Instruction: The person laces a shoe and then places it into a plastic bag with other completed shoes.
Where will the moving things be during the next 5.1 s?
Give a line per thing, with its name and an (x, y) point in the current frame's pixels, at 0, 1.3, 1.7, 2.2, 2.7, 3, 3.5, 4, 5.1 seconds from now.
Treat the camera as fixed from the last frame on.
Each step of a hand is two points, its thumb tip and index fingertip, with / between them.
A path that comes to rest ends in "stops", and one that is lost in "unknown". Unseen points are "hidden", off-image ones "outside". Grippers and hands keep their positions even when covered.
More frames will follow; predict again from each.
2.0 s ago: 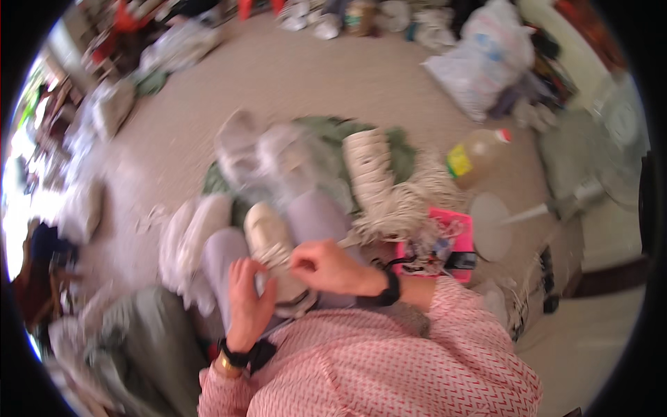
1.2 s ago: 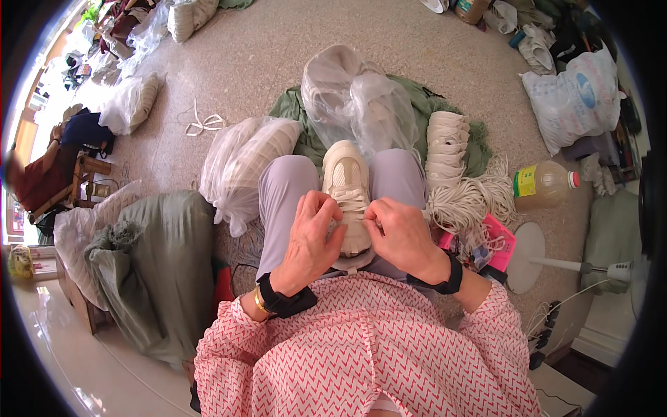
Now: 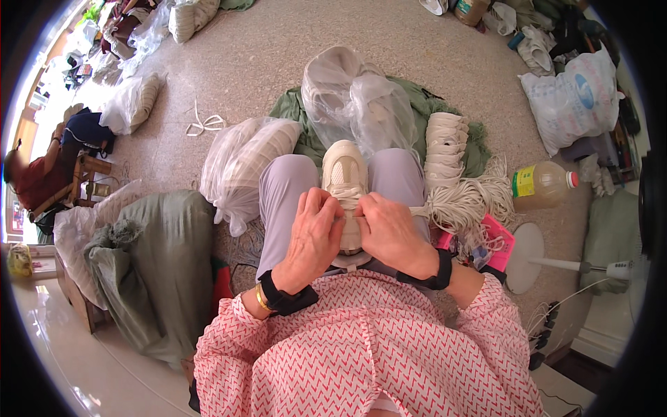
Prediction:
flat cream shoelace: (347, 197) (344, 198) (331, 210) (333, 210) (345, 209) stops
left hand: (339, 221)/(337, 214) (305, 212)/(302, 209) (203, 210)/(196, 211) (132, 231)/(126, 234) (285, 232)/(284, 218) (313, 223)/(313, 220) (282, 220)/(278, 220) (211, 219)/(209, 219) (143, 210)/(139, 212)
right hand: (360, 217)/(364, 213) (358, 210)/(362, 206) (376, 208)/(377, 206) (369, 223)/(364, 207) (385, 218)/(380, 208) (386, 223)/(384, 212) (418, 225)/(417, 220) (489, 207)/(483, 198) (503, 199)/(502, 201)

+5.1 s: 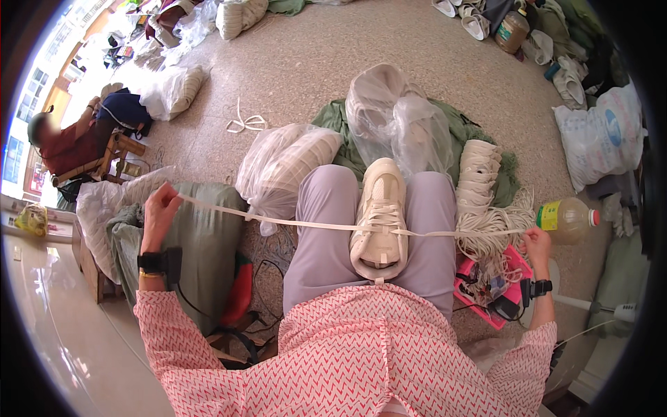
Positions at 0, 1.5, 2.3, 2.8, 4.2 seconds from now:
left hand: (178, 196)/(173, 198) (359, 227)/(354, 225) (362, 228)/(357, 225) (362, 228)/(356, 224) (353, 237)/(357, 227)
right hand: (526, 232)/(525, 234) (415, 228)/(415, 227) (405, 229)/(408, 227) (403, 233)/(411, 228) (371, 242)/(371, 232)

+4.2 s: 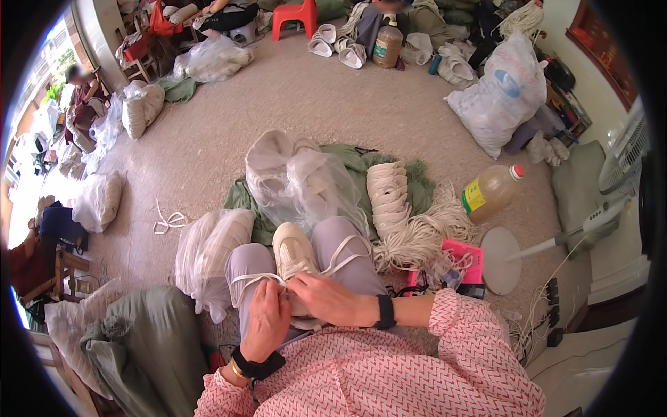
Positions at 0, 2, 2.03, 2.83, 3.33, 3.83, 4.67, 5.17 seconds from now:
flat cream shoelace: (296, 271) (301, 285) stops
left hand: (282, 300)/(281, 291) (255, 300)/(246, 292) (265, 298)/(257, 289) (288, 290)/(285, 294) (292, 301)/(284, 300) (295, 299)/(286, 300) (274, 317)/(265, 314) (268, 306)/(259, 307)
right hand: (299, 299)/(295, 290) (370, 273)/(366, 266) (360, 276)/(357, 268) (350, 299)/(354, 298) (336, 280)/(335, 273) (319, 281)/(318, 275) (328, 284)/(326, 279) (333, 295)/(333, 285)

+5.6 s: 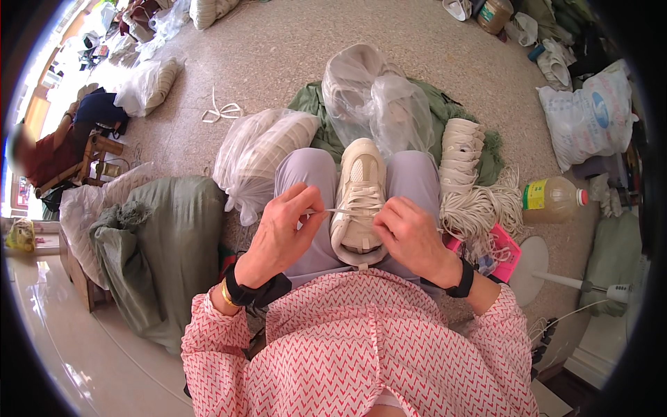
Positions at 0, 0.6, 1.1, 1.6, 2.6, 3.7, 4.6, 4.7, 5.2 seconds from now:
right hand: (381, 227)/(382, 222) (426, 236)/(426, 233) (485, 232)/(487, 229) (505, 229)/(504, 226) (483, 183)/(478, 179) (388, 218)/(387, 212) (388, 219)/(388, 213) (384, 219)/(384, 212) (382, 221)/(396, 221)

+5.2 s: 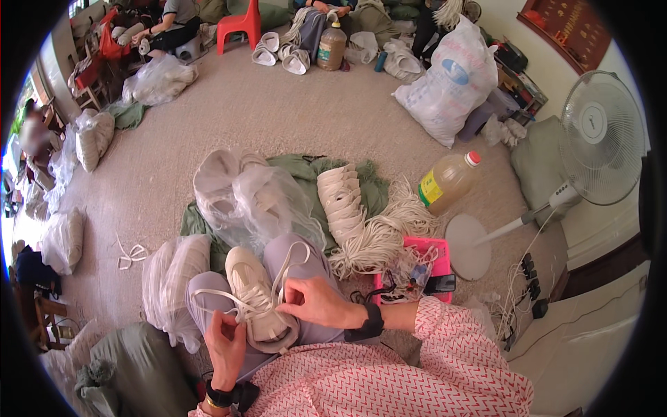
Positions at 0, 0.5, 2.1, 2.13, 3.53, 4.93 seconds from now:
left hand: (241, 324)/(232, 325) (241, 325)/(238, 325) (241, 333)/(238, 331) (242, 333)/(239, 330) (201, 345)/(198, 346) (243, 310)/(243, 311)
right hand: (281, 307)/(293, 300) (280, 318)/(277, 305) (251, 331)/(249, 320) (251, 331)/(249, 320) (353, 286)/(355, 285) (300, 316)/(306, 316)

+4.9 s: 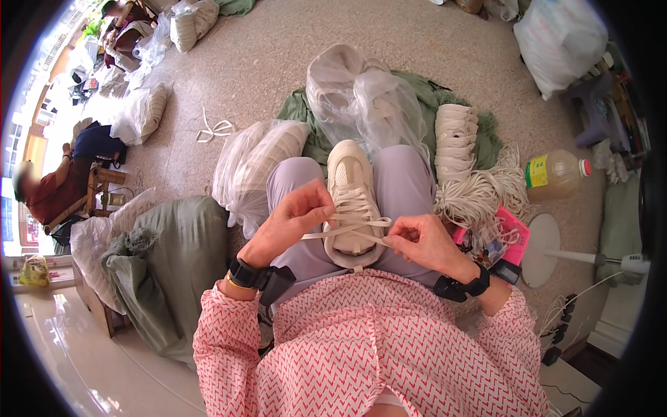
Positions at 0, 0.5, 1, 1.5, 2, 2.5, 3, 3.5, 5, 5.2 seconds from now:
left hand: (334, 211)/(333, 212) (332, 222)/(327, 215) (332, 227)/(326, 217) (332, 223)/(325, 217) (323, 221)/(321, 211) (330, 228)/(320, 214) (327, 240)/(322, 232) (313, 237)/(310, 234) (245, 245)/(239, 245) (247, 244)/(242, 244)
right hand: (388, 239)/(393, 241) (405, 243)/(409, 244) (386, 215)/(383, 209) (377, 216)/(374, 215) (378, 207)/(380, 205) (388, 218)/(396, 206) (396, 245)/(399, 233) (407, 223)/(408, 219) (461, 212)/(458, 208) (466, 216)/(464, 212)

